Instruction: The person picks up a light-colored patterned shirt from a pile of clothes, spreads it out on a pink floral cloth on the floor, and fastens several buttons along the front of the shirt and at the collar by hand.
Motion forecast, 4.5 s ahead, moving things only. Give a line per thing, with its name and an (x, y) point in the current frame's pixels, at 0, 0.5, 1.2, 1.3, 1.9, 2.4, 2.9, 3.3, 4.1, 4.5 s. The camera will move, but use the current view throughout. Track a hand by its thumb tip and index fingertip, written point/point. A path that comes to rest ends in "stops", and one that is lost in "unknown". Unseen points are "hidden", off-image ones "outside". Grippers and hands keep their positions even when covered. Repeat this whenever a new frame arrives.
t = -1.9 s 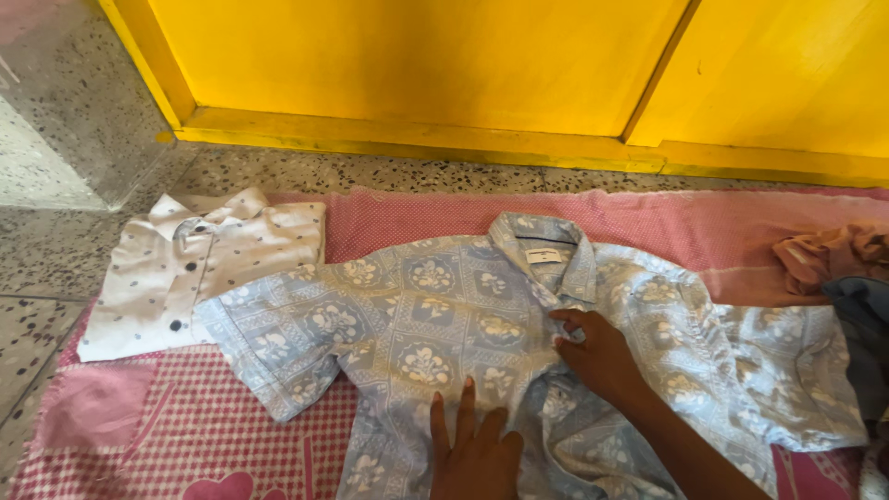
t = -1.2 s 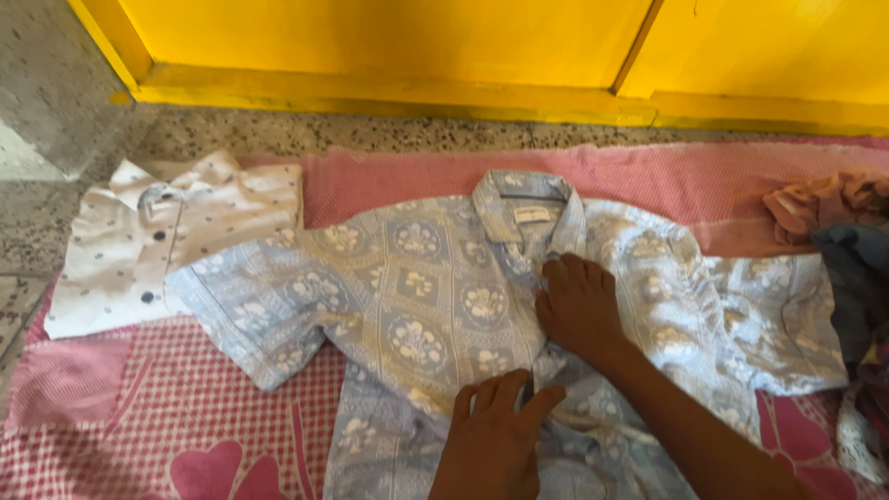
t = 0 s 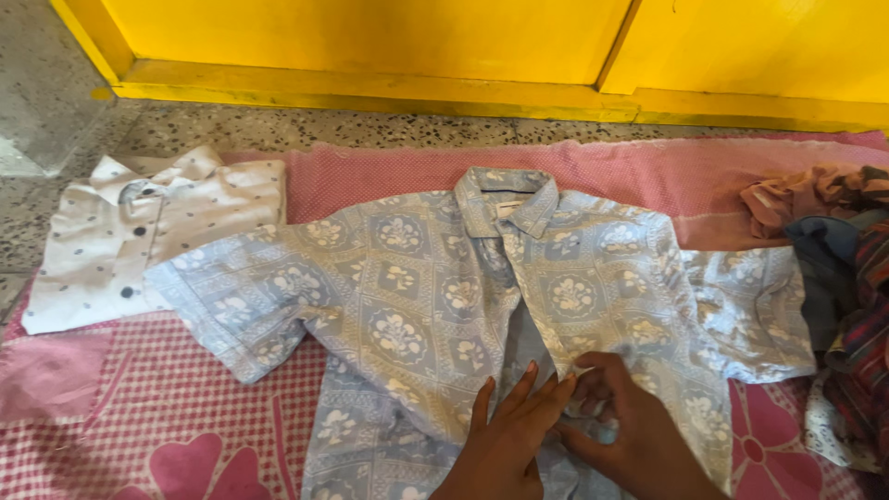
light blue floral patterned shirt: (507, 347) (515, 345) (512, 347) (513, 347) (517, 348) (513, 356) (520, 387) (517, 411) (476, 326) (488, 346)
left hand: (517, 460)/(567, 379) (556, 463)/(550, 405) (546, 459)/(524, 396) (554, 468)/(534, 407) (564, 490)/(561, 468) (519, 429)/(515, 429) (359, 429)/(353, 425) (338, 454)/(335, 451) (312, 357)/(272, 295) (411, 415)/(389, 351)
right hand: (562, 429)/(578, 364) (615, 380)/(612, 356) (574, 416)/(559, 365) (580, 416)/(567, 355) (566, 443)/(543, 385) (601, 415)/(586, 371) (705, 435)/(726, 443) (753, 429)/(746, 416) (676, 254)/(677, 235) (609, 397)/(627, 350)

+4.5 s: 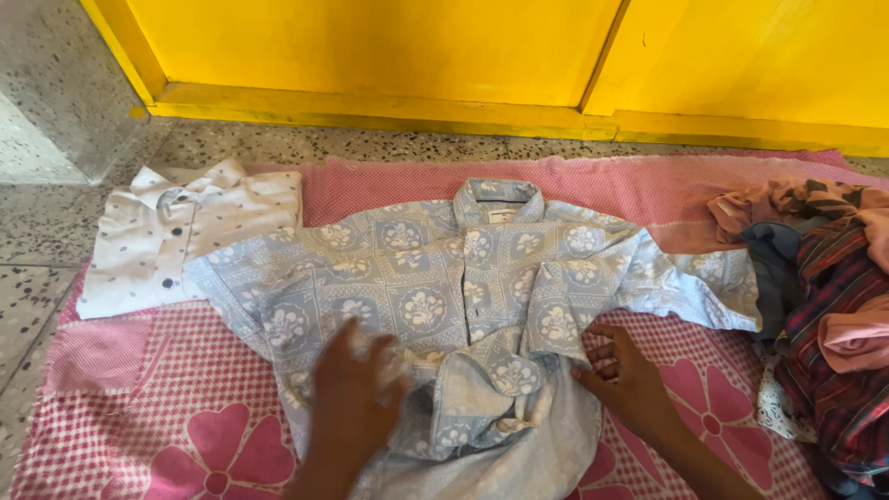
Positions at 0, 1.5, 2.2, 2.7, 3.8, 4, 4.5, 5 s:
light blue floral patterned shirt: (472, 326) (489, 342) (475, 354) (476, 341) (467, 345) (472, 347) (473, 351) (490, 384)
left hand: (410, 382)/(392, 330) (449, 423)/(470, 373) (449, 409)/(447, 376) outside outside/(376, 497) outside/(358, 499) outside outside
right hand: (576, 373)/(592, 335) (745, 404)/(751, 405) outside (579, 431)/(587, 418) outside/(546, 467) outside/(549, 468) outside/(618, 462) outside/(685, 483)

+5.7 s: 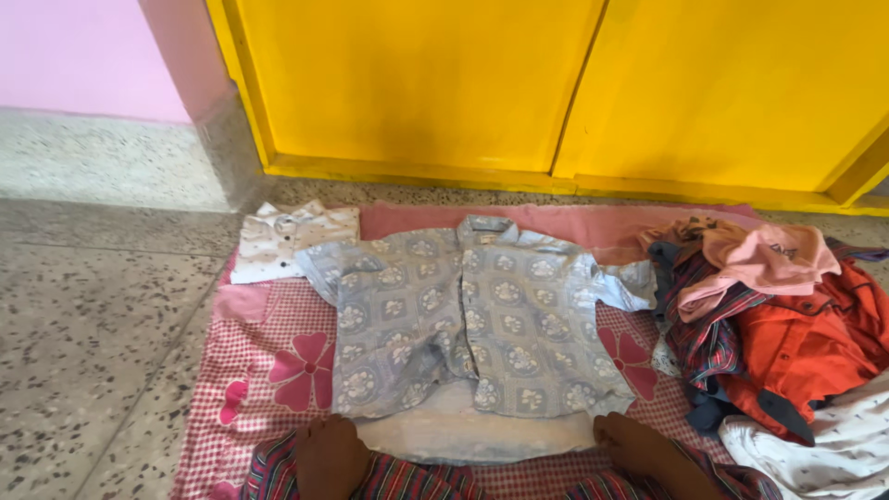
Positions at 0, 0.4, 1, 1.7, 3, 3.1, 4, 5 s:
left hand: (354, 441)/(347, 432) (376, 427)/(366, 424) (355, 432)/(339, 427) (456, 402)/(463, 377) (485, 452)/(494, 435) (482, 452)/(494, 432) (497, 435)/(503, 421) (481, 440)/(484, 417)
right hand: (608, 447)/(600, 440) (631, 417)/(622, 392) (637, 433)/(647, 411) (514, 428)/(506, 390) (550, 427)/(539, 413) (589, 412)/(578, 398) (640, 417)/(641, 402) (591, 407)/(601, 391)

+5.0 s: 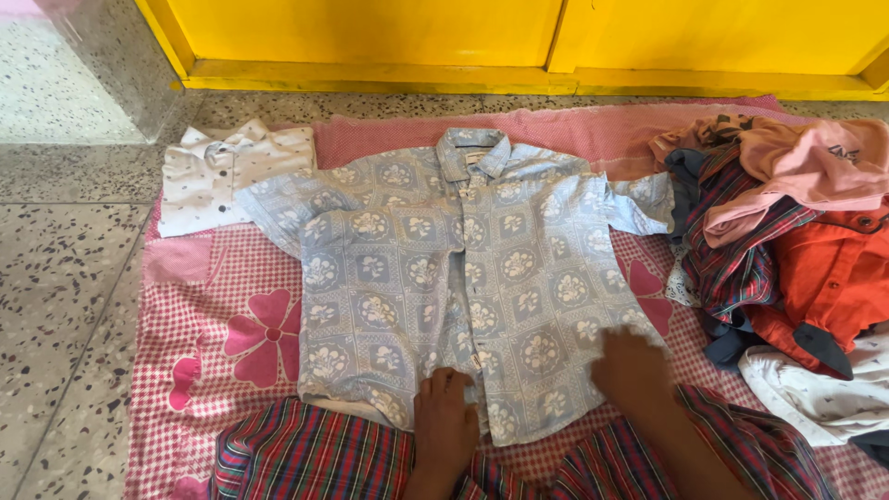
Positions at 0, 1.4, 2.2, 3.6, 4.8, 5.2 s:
left hand: (470, 411)/(472, 385) (496, 455)/(495, 443) (317, 397)/(305, 376) (289, 420)/(283, 419) (470, 295)/(463, 300) (480, 304)/(476, 304)
right hand: (595, 361)/(604, 340) (531, 418)/(530, 408) (476, 474)/(463, 429) (492, 471)/(475, 453) (480, 324)/(482, 306) (499, 316)/(490, 295)

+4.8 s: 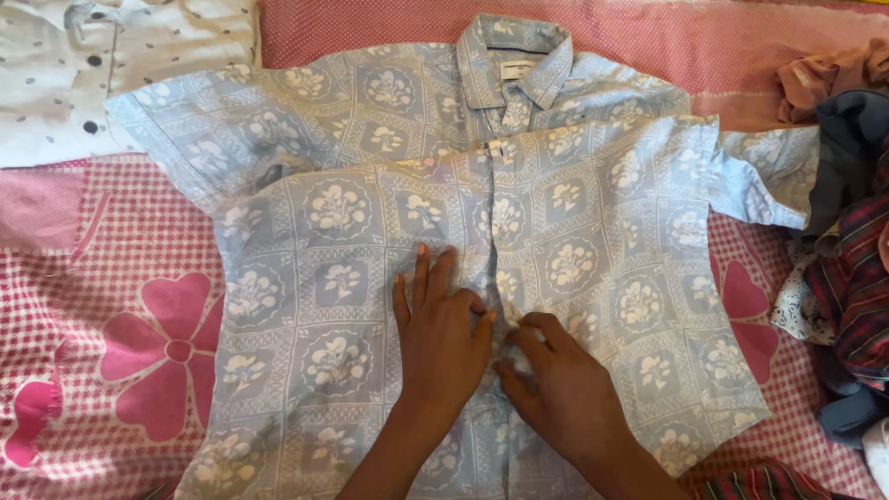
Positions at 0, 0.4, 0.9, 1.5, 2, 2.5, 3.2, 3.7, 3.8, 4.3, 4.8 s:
light blue floral patterned shirt: (493, 264) (496, 264) (493, 269) (498, 291) (501, 289) (500, 276) (502, 267) (496, 256) (496, 256) (496, 256) (502, 265)
left hand: (492, 314)/(479, 319) (507, 333)/(500, 331) (492, 343)/(493, 334) (533, 404)/(498, 422) (552, 459)/(581, 401) outside/(567, 470) (521, 460)/(562, 382) (510, 402)/(525, 344) (469, 351)/(476, 294) (310, 272)/(280, 235) (248, 330)/(254, 290)
right hand: (504, 368)/(510, 338) (535, 354)/(523, 317) (504, 426)/(511, 375) outside (636, 471)/(619, 455) (736, 389)/(774, 351) (844, 443)/(821, 415) (711, 373)/(732, 321) (683, 344)/(705, 292) (697, 261)/(712, 239) (759, 303)/(739, 288)

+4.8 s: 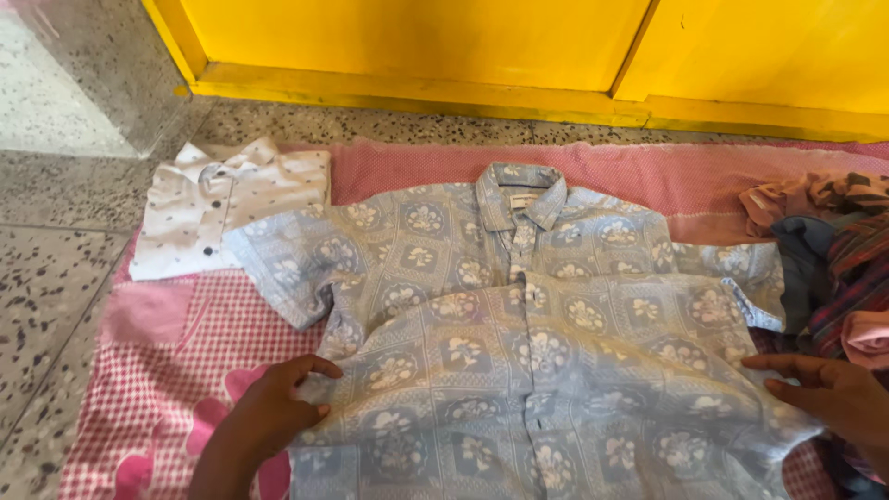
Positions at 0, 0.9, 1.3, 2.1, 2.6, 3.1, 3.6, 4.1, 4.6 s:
light blue floral patterned shirt: (531, 354) (529, 355) (520, 353) (529, 311) (523, 293) stops
left hand: (328, 410)/(333, 376) (293, 343)/(269, 318) (294, 303)/(257, 276) (475, 242)/(477, 236) (509, 223)/(514, 203) (515, 233)/(511, 220) (514, 228)/(510, 228) (523, 221)/(516, 229) (520, 230)/(515, 231)
right hand: (771, 385)/(751, 372) (679, 381)/(673, 337) (543, 372)/(542, 331) (545, 252)/(540, 244) (543, 209)/(538, 201) (534, 236)/(528, 227) (528, 235)/(524, 226) (530, 232)/(530, 222) (532, 228)/(526, 222)

